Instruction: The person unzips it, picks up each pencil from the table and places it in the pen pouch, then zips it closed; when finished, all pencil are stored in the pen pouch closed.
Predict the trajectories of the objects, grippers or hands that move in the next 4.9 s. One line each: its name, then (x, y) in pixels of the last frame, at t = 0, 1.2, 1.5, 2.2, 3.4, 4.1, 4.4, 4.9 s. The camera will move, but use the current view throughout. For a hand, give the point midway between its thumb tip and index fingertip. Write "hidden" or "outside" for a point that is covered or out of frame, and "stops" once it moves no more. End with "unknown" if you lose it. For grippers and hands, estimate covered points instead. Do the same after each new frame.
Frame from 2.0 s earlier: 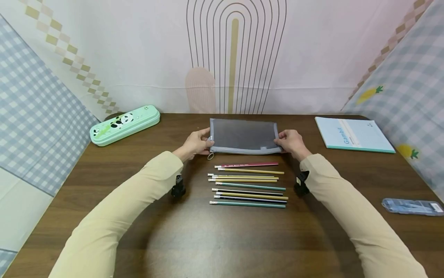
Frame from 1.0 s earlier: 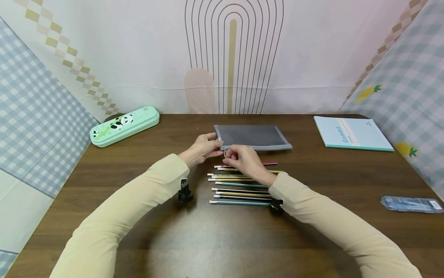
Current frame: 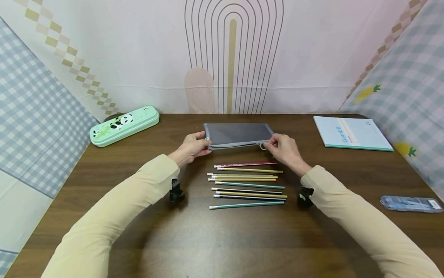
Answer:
gray mesh zipper pouch: (239, 135) (240, 136) (242, 137) (244, 138) (242, 135) (249, 136) (268, 143) (281, 146)
left hand: (209, 137) (209, 136) (210, 137) (208, 135) (241, 144) (254, 145) (249, 148) (241, 162)
right hand: (269, 146) (287, 142) (280, 136) (276, 138) (277, 139) (260, 136) (274, 135) (284, 140)

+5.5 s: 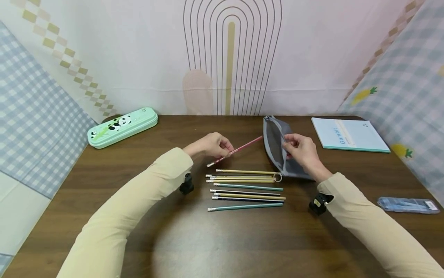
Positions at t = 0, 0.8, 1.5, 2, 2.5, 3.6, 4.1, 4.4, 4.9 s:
pink pencil: (235, 151) (270, 151) hidden hidden hidden hidden hidden hidden hidden
yellow pencil: (248, 171) (248, 171) (248, 171) (248, 171) (246, 169) (270, 150) (277, 151) hidden hidden
left hand: (233, 156) (273, 149) (259, 151) (241, 169) (238, 169) (273, 151) (278, 151) (271, 154) (240, 173)

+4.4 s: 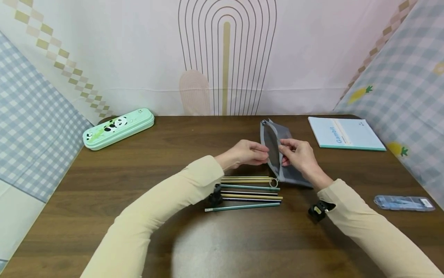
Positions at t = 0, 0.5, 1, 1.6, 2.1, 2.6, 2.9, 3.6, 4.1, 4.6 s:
silver gray pencil: (237, 176) (237, 176) (235, 177) (230, 169) (257, 157) (268, 153) (272, 154) hidden hidden hidden
left hand: (268, 154) (237, 173) (235, 176) (230, 169) (260, 155) (270, 148) (272, 147) (261, 160) (239, 175) (238, 177)

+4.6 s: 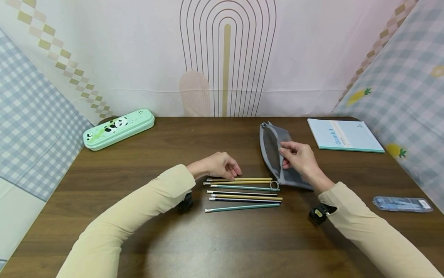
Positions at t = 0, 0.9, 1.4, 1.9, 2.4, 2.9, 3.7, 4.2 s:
yellow pencil: (239, 179) (247, 158) (267, 152) (273, 151) hidden hidden hidden hidden
yellow pencil: (237, 183) (237, 183) (237, 183) (237, 183) (237, 183) (237, 183) (234, 179) (233, 164)
left hand: (238, 178) (248, 159) (270, 150) (273, 148) (254, 166) (244, 179) (237, 178) (238, 162)

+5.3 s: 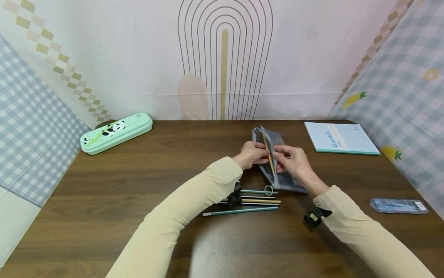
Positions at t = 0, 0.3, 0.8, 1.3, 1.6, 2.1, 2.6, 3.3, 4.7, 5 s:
teal pencil: (247, 191) (247, 191) (247, 191) (243, 193) (240, 189) (230, 166) (262, 156) hidden hidden hidden
black pencil: (246, 197) (246, 197) (246, 197) (246, 197) (246, 197) (246, 197) (246, 197) (246, 197) (238, 193) (230, 186)
left hand: (271, 150) (267, 153) (242, 183) (237, 191) (232, 188) (227, 171) (264, 156) (272, 156) (235, 192) (228, 185)

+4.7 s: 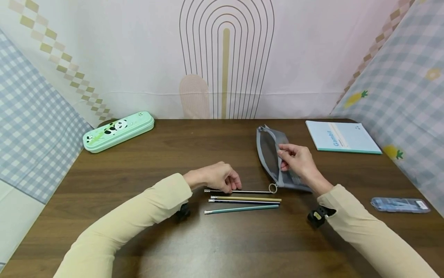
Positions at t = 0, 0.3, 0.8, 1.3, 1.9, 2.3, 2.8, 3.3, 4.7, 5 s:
black pencil: (239, 192) (231, 184) (251, 159) (269, 155) hidden hidden hidden hidden hidden hidden
yellow pencil: (246, 198) (246, 198) (246, 198) (246, 198) (246, 198) (246, 198) (246, 198) (240, 194) (273, 156) hidden
left hand: (236, 190) (229, 184) (252, 160) (271, 153) (271, 154) (250, 179) (240, 195) (233, 193) (276, 155) (273, 156)

